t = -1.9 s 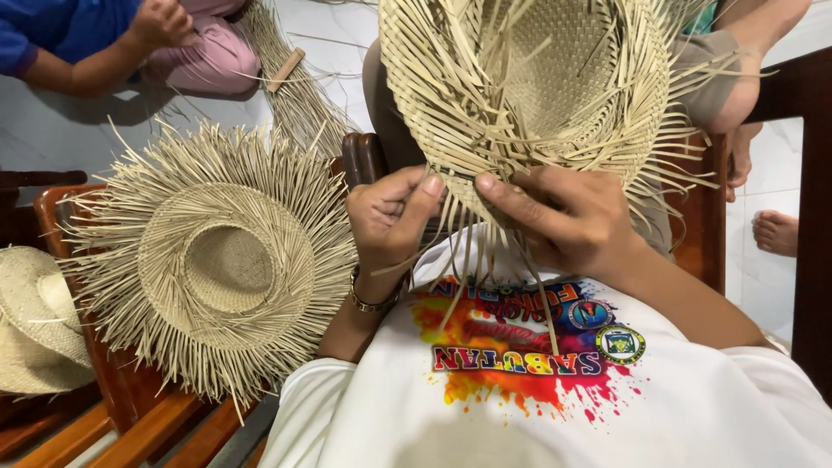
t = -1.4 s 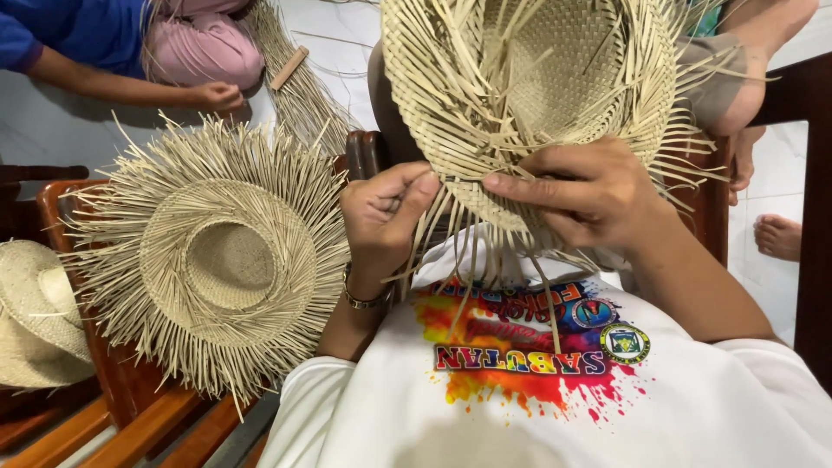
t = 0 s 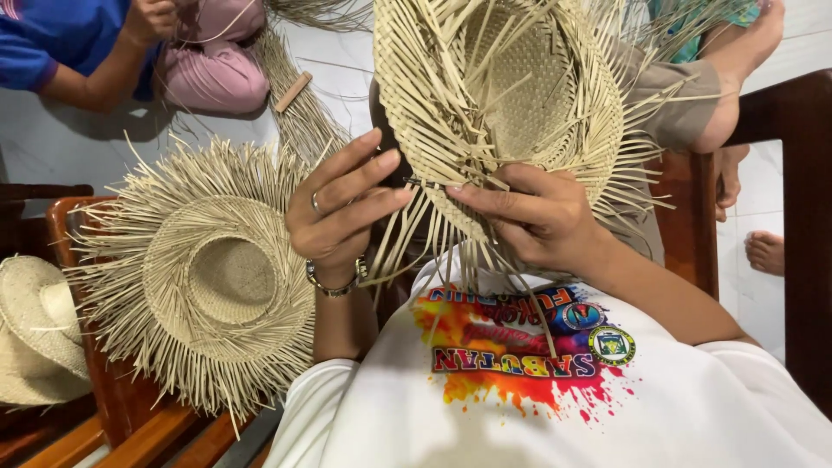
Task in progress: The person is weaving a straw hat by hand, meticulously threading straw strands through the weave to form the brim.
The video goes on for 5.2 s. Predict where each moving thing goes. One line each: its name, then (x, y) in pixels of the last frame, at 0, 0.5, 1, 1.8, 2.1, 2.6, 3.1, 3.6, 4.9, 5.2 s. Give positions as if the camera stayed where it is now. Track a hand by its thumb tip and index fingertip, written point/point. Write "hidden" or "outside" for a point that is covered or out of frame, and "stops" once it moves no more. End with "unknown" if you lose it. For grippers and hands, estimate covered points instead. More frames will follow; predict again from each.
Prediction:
partly woven straw hat: (499, 94) (497, 95) (487, 98) (442, 100) (441, 110) (452, 111) (449, 115) (444, 114) stops
thin dark metal weaving needle: (432, 186) (425, 189) (429, 191) (420, 199) (423, 203) (427, 201) (430, 198) (445, 204) (456, 204) (466, 202)
left hand: (389, 190)/(408, 198) (397, 200)/(394, 200) (406, 187)/(399, 185) (386, 197)/(379, 189) (382, 199)/(369, 185) (392, 226)/(394, 215) (408, 200)/(416, 192) (405, 196)/(415, 194) (378, 182)/(386, 167) (389, 188)/(393, 171)
right hand: (483, 199)/(455, 195) (474, 205)/(449, 201) (469, 208)/(451, 200) (458, 216)/(436, 207) (458, 221)/(436, 211) (460, 218)/(439, 211) (469, 217)/(447, 210) (474, 227)/(465, 209) (486, 216)/(458, 214) (503, 212)/(470, 212)

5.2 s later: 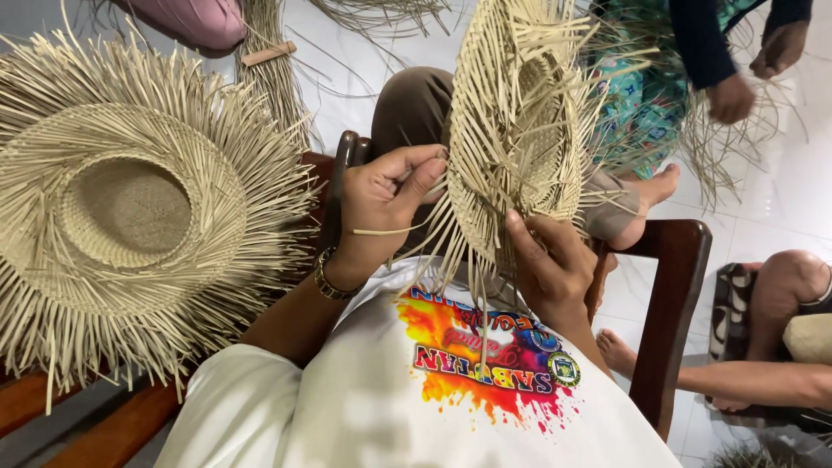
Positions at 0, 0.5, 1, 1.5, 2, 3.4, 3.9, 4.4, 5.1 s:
partly woven straw hat: (517, 125) (523, 130) (526, 139) (532, 140) (525, 134) stops
thin dark metal weaving needle: (498, 208) (496, 221) (493, 235) (496, 238) hidden (497, 242) (494, 227) (491, 210) (483, 212)
left hand: (439, 165)/(443, 151) (447, 182)/(457, 167) (452, 193)/(461, 180) (454, 190)/(461, 183) (453, 189)/(457, 193) (438, 175)/(443, 189) (451, 190)/(461, 181) (448, 200)/(450, 201) (452, 201)/(452, 210)
right hand: (524, 229)/(503, 217) (520, 242)/(502, 228) (505, 265)/(498, 249) (509, 261)/(502, 248) (511, 249)/(532, 209) (532, 253)/(515, 249) (550, 240)/(546, 222) (509, 237)/(503, 223) (513, 234)/(504, 220)

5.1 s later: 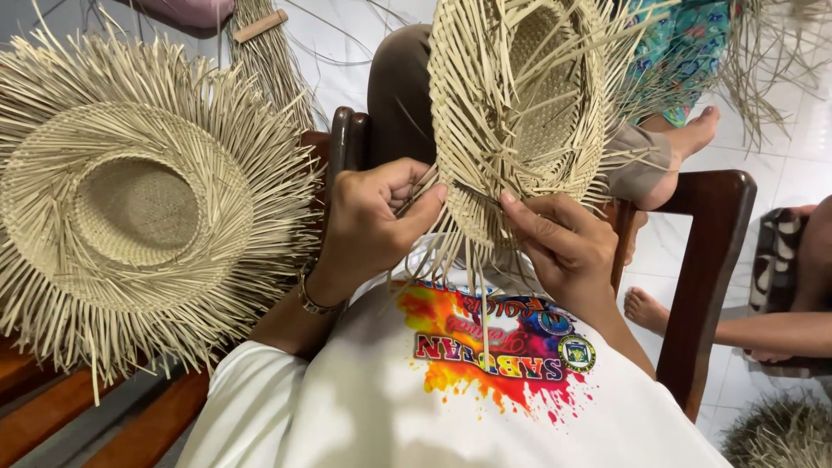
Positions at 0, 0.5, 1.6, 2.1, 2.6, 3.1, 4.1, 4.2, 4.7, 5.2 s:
partly woven straw hat: (517, 99) (512, 97) (507, 95) (508, 92) (503, 94) (505, 91) (500, 85) (502, 83) (492, 93) (496, 95)
thin dark metal weaving needle: (478, 194) (474, 191) (468, 182) (469, 181) (468, 184) (466, 178) (454, 169) (455, 169) (447, 174) (448, 174)
left hand: (440, 186)/(441, 196) (438, 186)/(439, 196) (434, 178)/(438, 196) (435, 175)/(447, 189) (428, 176)/(436, 191) (435, 180)/(432, 205) (373, 244)/(387, 242) (372, 201)/(383, 213) (407, 148)/(406, 151) (412, 148)/(411, 154)
right hand: (513, 215)/(501, 201) (499, 214)/(495, 193) (507, 208)/(488, 193) (498, 207)/(489, 190) (511, 199)/(494, 193) (497, 199)/(483, 190) (478, 194)/(481, 171) (478, 192)/(481, 170) (477, 191)/(472, 173) (479, 194)/(474, 173)

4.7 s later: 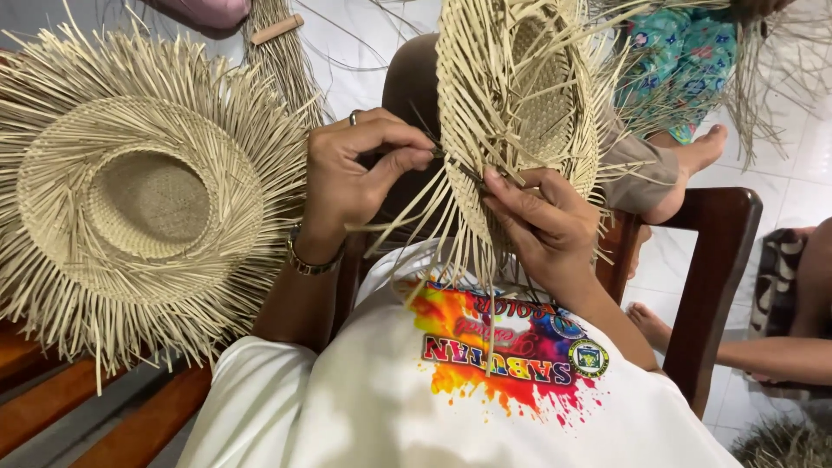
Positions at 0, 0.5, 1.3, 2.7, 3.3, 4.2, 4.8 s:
partly woven straw hat: (517, 97) (521, 100) (522, 99) (535, 113) (546, 115) (533, 113) (530, 112)
thin dark metal weaving needle: (468, 175) (469, 175) (470, 175) (483, 201) (494, 208) (497, 215) (507, 229)
left hand: (432, 148)/(432, 151) (437, 147)/(436, 153) (393, 137)/(411, 150) (452, 176)/(456, 168) (461, 185)/(467, 158) (470, 172)/(467, 146) (460, 176)/(452, 144)
right hand: (496, 193)/(493, 175) (498, 196)/(495, 175) (491, 197)/(489, 176) (502, 237)/(505, 214) (515, 242)/(515, 236) (518, 251)/(518, 238) (526, 263)/(529, 253)

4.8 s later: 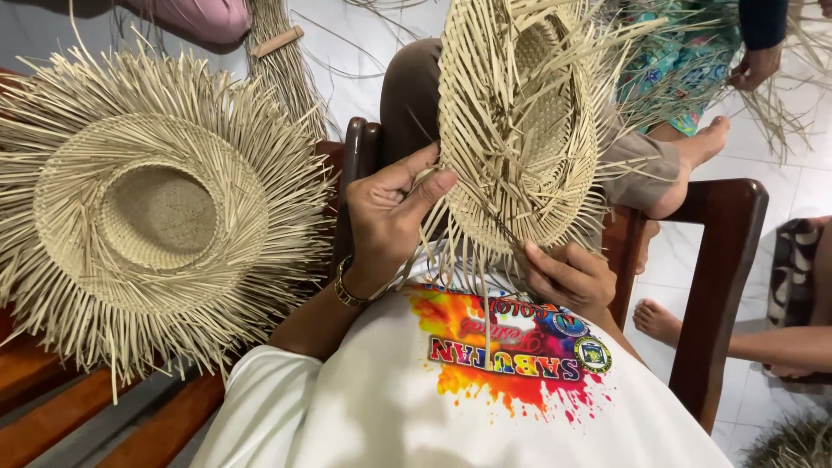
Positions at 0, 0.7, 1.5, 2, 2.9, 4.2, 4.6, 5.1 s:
thin dark metal weaving needle: (504, 227) (512, 236) (518, 237) (562, 193) hidden (475, 187) (466, 188) (470, 192)
left hand: (452, 176)/(443, 146) (450, 178)/(449, 157) (437, 165)/(453, 168) (444, 174)/(452, 182) (425, 179)/(432, 171) (438, 179)/(449, 165) (433, 170)/(444, 165) (431, 181)/(437, 163)
right hand: (525, 260)/(527, 251) (533, 267)/(534, 257) (529, 263)/(532, 255) (560, 238)/(577, 184) (611, 180)/(650, 139) (505, 227)/(499, 198) (499, 228)/(494, 203) (509, 231)/(493, 206)

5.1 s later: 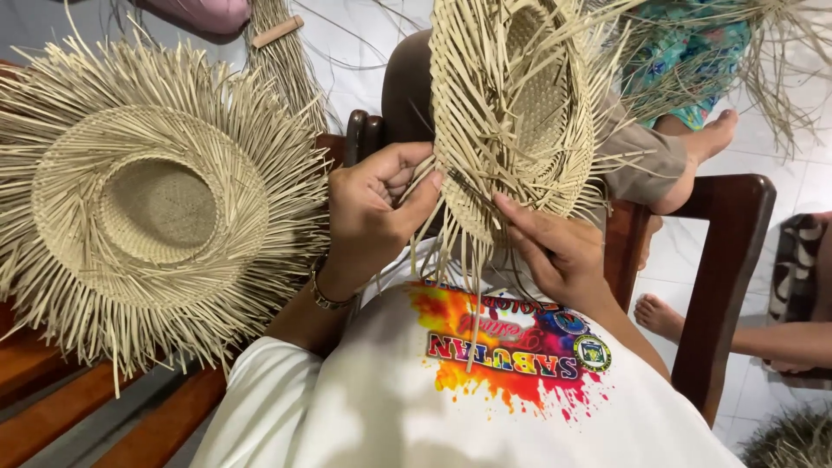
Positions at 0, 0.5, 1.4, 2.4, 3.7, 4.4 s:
left hand: (431, 176)/(437, 157) (435, 180)/(441, 158) (433, 175)/(438, 160) (436, 171)/(456, 174) (423, 161)/(431, 157) (419, 199)/(413, 211)
right hand: (510, 227)/(494, 201) (524, 226)/(507, 202) (513, 216)/(496, 194) (515, 207)/(501, 191) (506, 193)/(506, 179) (498, 190)/(498, 173)

